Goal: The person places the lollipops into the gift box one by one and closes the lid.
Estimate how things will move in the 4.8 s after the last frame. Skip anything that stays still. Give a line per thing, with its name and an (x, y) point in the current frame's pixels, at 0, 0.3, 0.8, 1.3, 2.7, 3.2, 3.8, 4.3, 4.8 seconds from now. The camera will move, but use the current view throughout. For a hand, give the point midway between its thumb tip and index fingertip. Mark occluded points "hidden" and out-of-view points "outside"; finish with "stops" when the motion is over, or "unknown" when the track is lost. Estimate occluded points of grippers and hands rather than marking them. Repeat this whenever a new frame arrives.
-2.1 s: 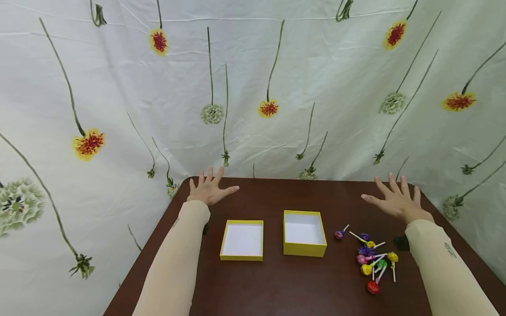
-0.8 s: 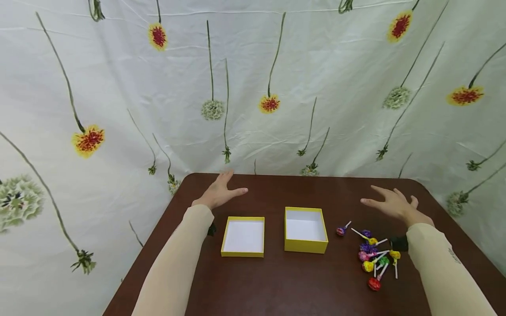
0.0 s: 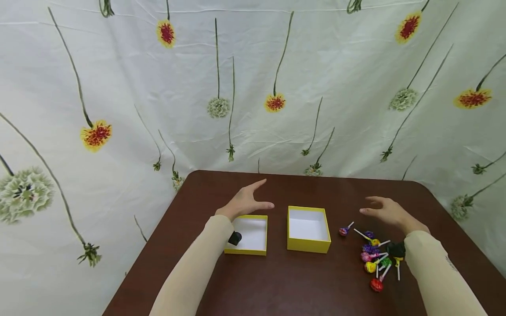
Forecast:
pink and purple lollipop: (344, 232) (344, 232) (344, 232) (344, 232) (341, 229) (340, 228) (342, 222) (336, 217) (324, 215)
left hand: (260, 192) (268, 198) (279, 210) (280, 217) (283, 229) stops
right hand: (353, 204) (347, 210) (340, 218) (334, 225) (329, 229) (327, 228) (330, 222) (323, 216) (312, 214)

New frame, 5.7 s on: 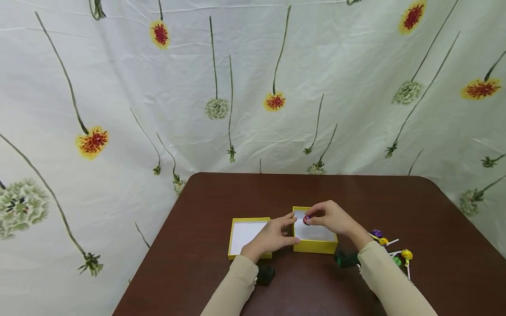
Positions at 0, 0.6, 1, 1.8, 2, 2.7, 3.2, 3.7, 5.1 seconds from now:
pink and purple lollipop: (307, 220) (300, 230) (300, 234) hidden hidden hidden hidden hidden hidden
right hand: (296, 219) (288, 228) (287, 234) (288, 237) (288, 237) (288, 240) (287, 240) (288, 236) (344, 212)

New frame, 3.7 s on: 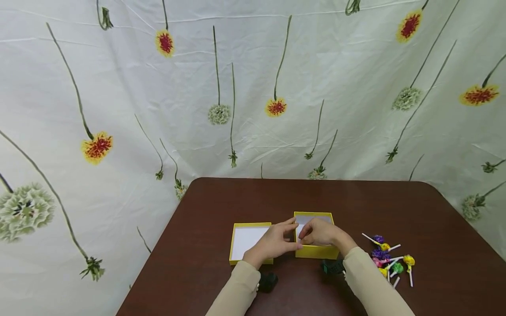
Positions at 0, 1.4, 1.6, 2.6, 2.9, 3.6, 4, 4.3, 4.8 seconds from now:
dark purple lollipop: (379, 239) (379, 239) (379, 239) (379, 239) (379, 239) (375, 241) (373, 239) (371, 235) (367, 229)
right hand: (289, 241) (346, 217) (351, 218) (367, 231) (365, 233) (363, 235) (362, 231) (360, 227) (356, 221)

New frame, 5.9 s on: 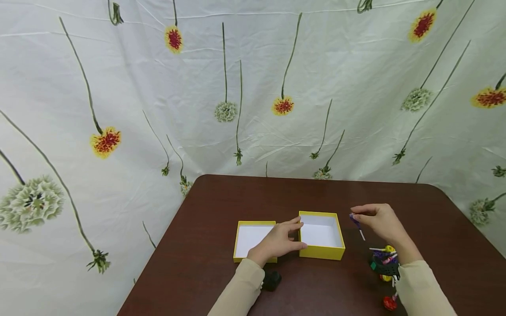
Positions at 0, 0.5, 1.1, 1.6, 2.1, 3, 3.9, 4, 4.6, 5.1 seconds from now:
dark purple lollipop: (356, 222) (345, 221) (327, 223) (317, 228) (312, 234) (307, 240) stops
right hand: (341, 213) (329, 213) (313, 217) (304, 223) (297, 229) (292, 236) (293, 237) (293, 236) (304, 223) (334, 222)

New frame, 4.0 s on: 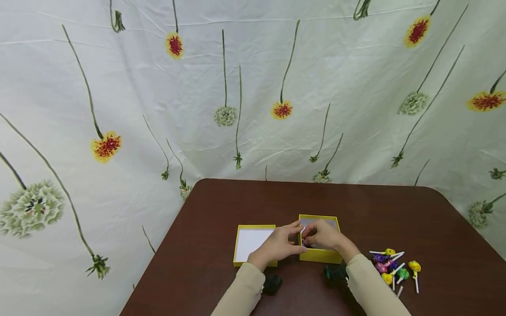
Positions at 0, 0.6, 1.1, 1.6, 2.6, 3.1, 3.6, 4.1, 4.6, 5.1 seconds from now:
yellow lollipop: (390, 252) (390, 252) (390, 252) (390, 252) (390, 252) (388, 252) (387, 251) (387, 251) (386, 248) (379, 243)
right hand: (293, 240) (304, 226) (334, 225) (346, 232) (377, 244) (377, 250) unknown

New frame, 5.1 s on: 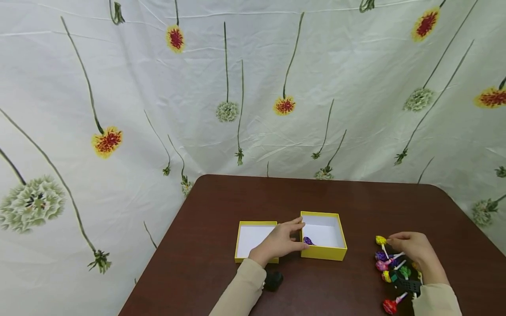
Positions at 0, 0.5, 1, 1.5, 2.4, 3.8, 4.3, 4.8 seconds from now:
yellow lollipop: (381, 241) (380, 240) (379, 240) (381, 234) (371, 225) (335, 217) (321, 220) (312, 224)
right hand: (377, 239) (369, 238) (368, 240) (372, 233) (359, 223) (323, 217) (309, 220) (301, 224)

